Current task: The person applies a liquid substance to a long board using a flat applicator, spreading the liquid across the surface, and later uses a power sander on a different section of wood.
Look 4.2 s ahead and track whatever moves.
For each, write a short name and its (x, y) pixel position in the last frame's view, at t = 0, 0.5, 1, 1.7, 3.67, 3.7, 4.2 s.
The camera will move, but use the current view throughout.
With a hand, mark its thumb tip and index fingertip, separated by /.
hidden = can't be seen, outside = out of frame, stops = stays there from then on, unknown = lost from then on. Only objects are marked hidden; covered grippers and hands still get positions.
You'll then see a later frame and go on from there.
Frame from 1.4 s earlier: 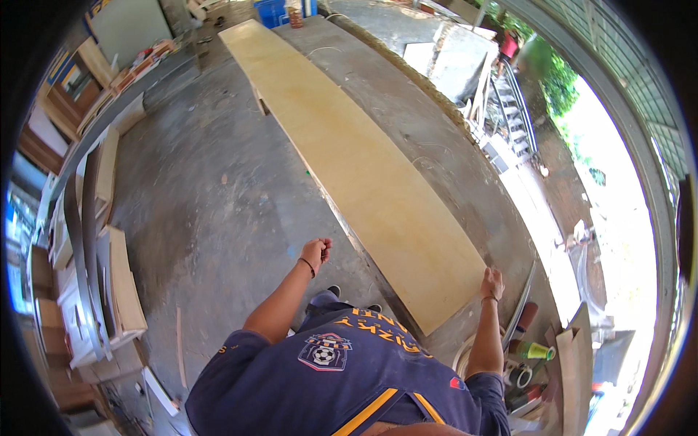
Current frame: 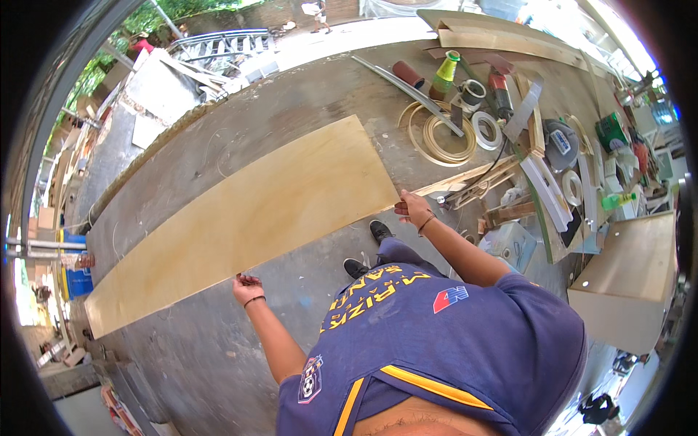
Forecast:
long plywood board: (245, 221) (223, 242) (214, 239) (224, 244) (268, 216) stops
left hand: (231, 280)/(237, 273) (281, 294)/(287, 291) (291, 292)/(298, 289) (287, 300)/(295, 296) (305, 314)/(313, 316) stops
right hand: (401, 190)/(395, 199) (402, 192)/(392, 195) (406, 184)/(398, 187) (432, 184)/(425, 187) (440, 160)/(442, 151) (439, 159)/(440, 150) (466, 162)/(466, 154)

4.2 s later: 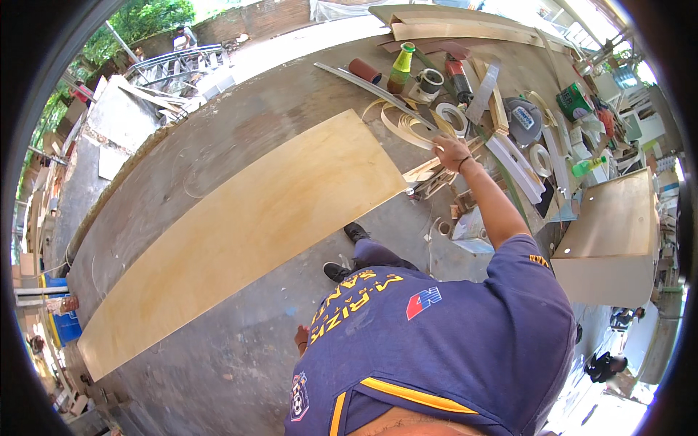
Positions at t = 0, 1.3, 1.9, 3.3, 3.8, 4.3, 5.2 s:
long plywood board: (240, 229) (240, 229) (240, 229) (248, 235) (229, 224) (258, 181) (258, 181)
coil of cream edge banding: (412, 124) (527, 43) (488, 68) stops
left hand: (296, 323)/(302, 324) (317, 305)/(319, 303) (344, 304)/(342, 301) (351, 296)/(354, 294) (320, 279)/(316, 276) (346, 239)/(345, 232) (381, 164)/(365, 153)
right hand: (436, 149)/(434, 141) (549, 56)/(542, 53) (481, 68)/(484, 66) (378, 165)/(380, 169) (332, 181)/(338, 183) (407, 96)/(403, 91) (470, 86)/(465, 85)

